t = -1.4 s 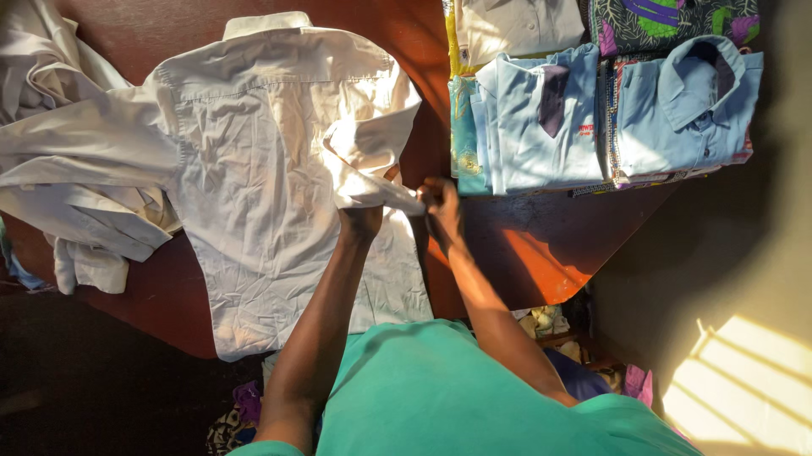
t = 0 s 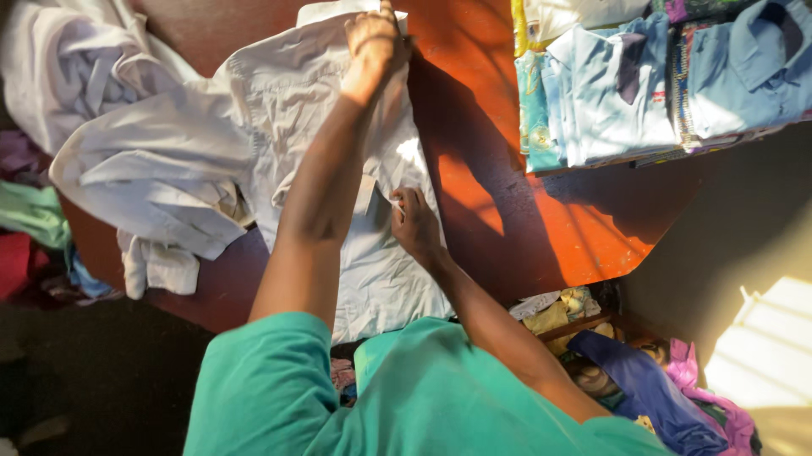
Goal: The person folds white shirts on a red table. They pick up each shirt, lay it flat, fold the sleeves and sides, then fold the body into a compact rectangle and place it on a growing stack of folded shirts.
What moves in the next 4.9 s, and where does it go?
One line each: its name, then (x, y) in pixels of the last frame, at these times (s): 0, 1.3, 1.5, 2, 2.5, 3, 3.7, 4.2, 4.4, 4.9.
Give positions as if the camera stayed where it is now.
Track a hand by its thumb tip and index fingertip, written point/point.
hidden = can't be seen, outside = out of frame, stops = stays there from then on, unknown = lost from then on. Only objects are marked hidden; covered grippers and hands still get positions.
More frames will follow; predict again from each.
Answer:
white long-sleeved collared shirt: (345, 190) (342, 190) (339, 192) (341, 189) (353, 239) (355, 274) (366, 305) (372, 295) (363, 266) (354, 193)
left hand: (412, 33)/(384, 7) (346, 124)/(325, 111) (327, 117)/(319, 117) (390, 192)/(393, 172) (407, 254)/(402, 242) (409, 316)/(391, 310) (418, 346)/(414, 340) (419, 361)/(416, 350) (422, 352)/(427, 335) (402, 230)/(410, 206)
right hand: (397, 208)/(397, 193) (391, 218)/(386, 201) (392, 215)/(386, 200) (404, 264)/(404, 241) (427, 342)/(417, 321) (443, 354)/(437, 341) (460, 370)/(467, 372) (450, 369)/(448, 354) (435, 330)/(435, 306) (414, 187)/(418, 157)

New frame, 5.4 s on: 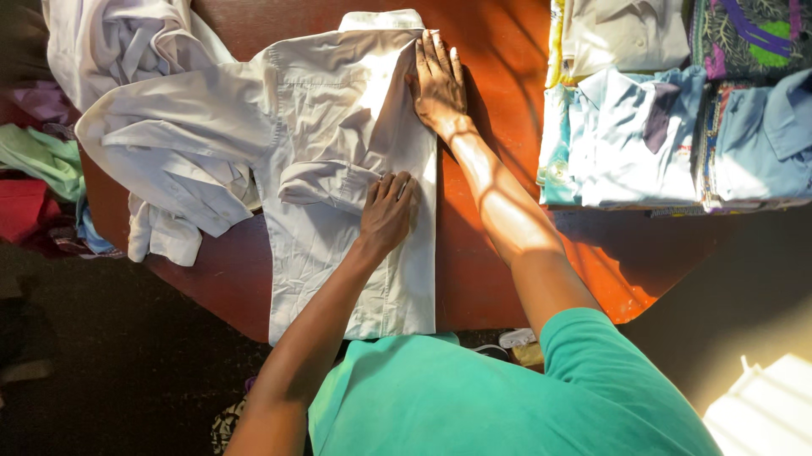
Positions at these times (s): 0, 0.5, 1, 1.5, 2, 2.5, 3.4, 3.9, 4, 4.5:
white long-sleeved collared shirt: (353, 177) (366, 170) (346, 184) (330, 183) (320, 189) (311, 227) (361, 258) (373, 213) (377, 198) (381, 169)
left hand: (412, 203)/(411, 176) (358, 172)/(355, 150) (149, 187)/(139, 184) (176, 229)/(167, 204) (146, 197)/(154, 201) (133, 251)/(138, 249) (399, 337)/(397, 327) (375, 261)/(366, 250) (372, 236)/(363, 225) (367, 162)/(367, 171)
right hand: (411, 75)/(423, 39) (404, 118)/(406, 80) (397, 111)/(396, 81) (308, 183)/(311, 187) (236, 152)/(246, 122) (272, 223)/(275, 214) (422, 302)/(419, 294) (431, 267)/(430, 262) (434, 250)/(433, 246) (440, 88)/(449, 87)

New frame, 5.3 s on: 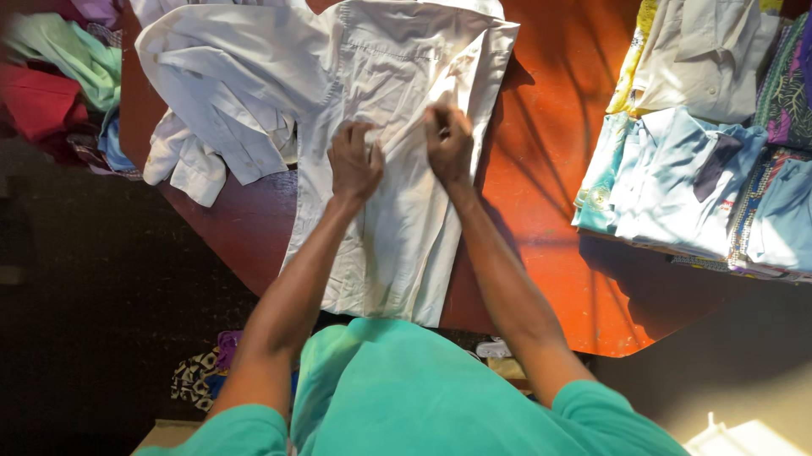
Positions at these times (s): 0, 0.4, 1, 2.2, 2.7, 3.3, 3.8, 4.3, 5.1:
white long-sleeved collared shirt: (400, 158) (368, 159) (353, 169) (433, 168) (436, 161) (439, 157) (439, 147) (441, 152) (444, 231)
left hand: (376, 147)/(369, 129) (246, 60)/(232, 35) (152, 68)/(150, 66) (561, 94)/(562, 78) (400, 42)/(416, 16) (443, 83)/(446, 55) (461, 64)/(463, 20) (399, 212)/(395, 205) (412, 359)/(414, 346)
right hand: (429, 113)/(432, 109) (313, 194)/(315, 191) (256, 184)/(265, 175) (424, 206)/(424, 207) (424, 209)/(427, 210) (426, 206)/(429, 208) (429, 179)/(433, 183) (438, 166)/(437, 168) (429, 304)/(400, 300)

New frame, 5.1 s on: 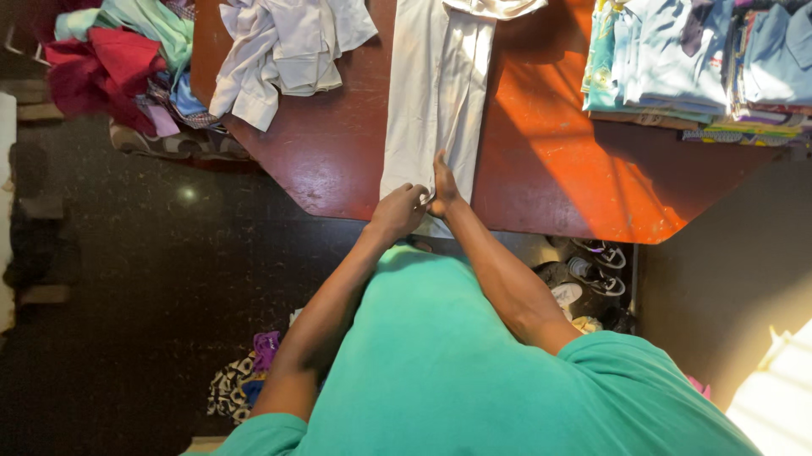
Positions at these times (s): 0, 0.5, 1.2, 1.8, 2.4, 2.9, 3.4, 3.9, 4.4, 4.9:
white long-sleeved collared shirt: (438, 76) (421, 97) (431, 73) (454, 30) (465, 11) (458, 2) (459, 10) outside (430, 53) (426, 61)
left hand: (421, 205)/(422, 193) (377, 214)/(378, 194) (406, 179)/(399, 173) (432, 127)/(423, 134) outside outside outside outside (406, 98)/(410, 109) (400, 136)/(389, 124)
right hand: (432, 153)/(406, 162) (411, 186)/(413, 184) (446, 160)/(451, 174) (446, 14)/outside outside outside outside outside (415, 161)/(408, 149) (423, 153)/(430, 139)

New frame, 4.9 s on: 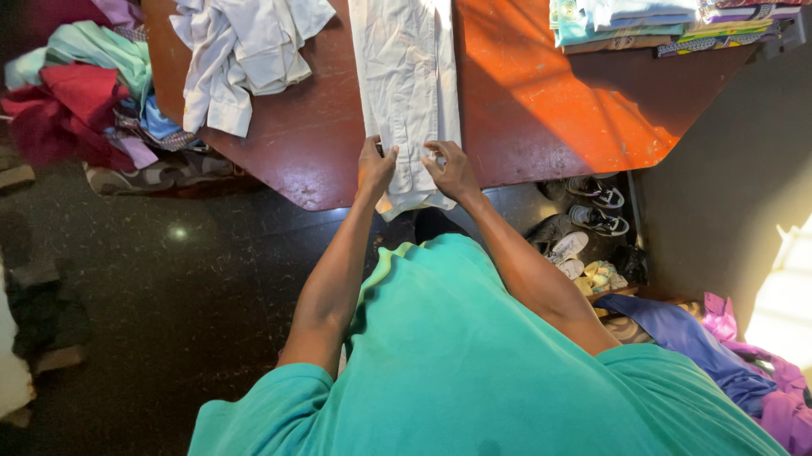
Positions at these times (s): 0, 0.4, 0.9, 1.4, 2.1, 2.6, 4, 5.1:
white long-sleeved collared shirt: (406, 70) (401, 20) (416, 14) (414, 9) (414, 47) (410, 61) outside outside
left hand: (395, 148)/(381, 138) (372, 47)/(360, 29) outside outside (385, 153)/(374, 149) (394, 179)/(382, 173) (384, 82)/(377, 96) (421, 106)/(410, 64)
right hand: (424, 161)/(427, 145) (432, 53)/(438, 41) (407, 4)/outside (404, 9)/outside (463, 129)/(472, 123) (448, 170)/(453, 164) (457, 70)/(463, 77) (426, 110)/(425, 73)

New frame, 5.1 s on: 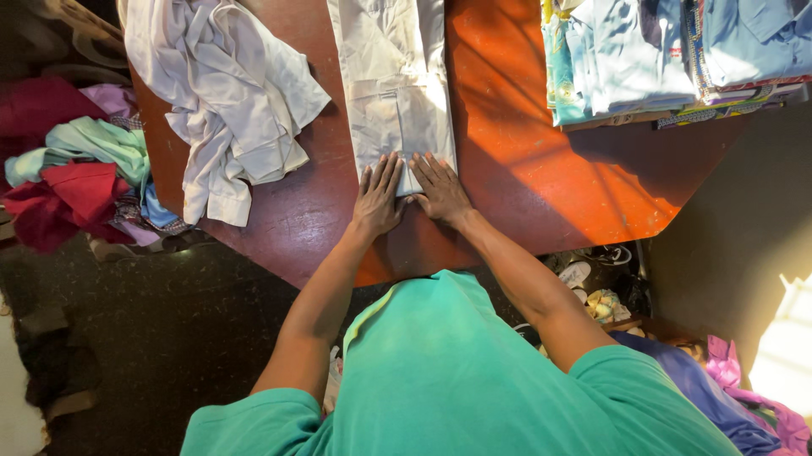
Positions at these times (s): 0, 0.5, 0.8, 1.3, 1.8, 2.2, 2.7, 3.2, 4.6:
white long-sleeved collared shirt: (396, 86) (399, 89) (417, 143) (423, 142) (425, 132) (428, 128) (422, 135) (420, 162) (455, 199)
left hand: (410, 200)/(397, 160) (368, 200)/(379, 176) (381, 206)/(381, 194) (383, 116)/(383, 120) (389, 171)/(370, 167) (428, 128)/(414, 101) (418, 136)/(400, 107) (407, 198)/(398, 192) (432, 214)/(426, 205)
right hand: (416, 199)/(413, 164) (444, 184)/(427, 172) (465, 192)/(462, 169) (460, 102)/(470, 78) (472, 108)/(476, 97) (432, 121)/(434, 95) (425, 127)/(447, 96) (429, 162)/(447, 133) (483, 206)/(481, 196)

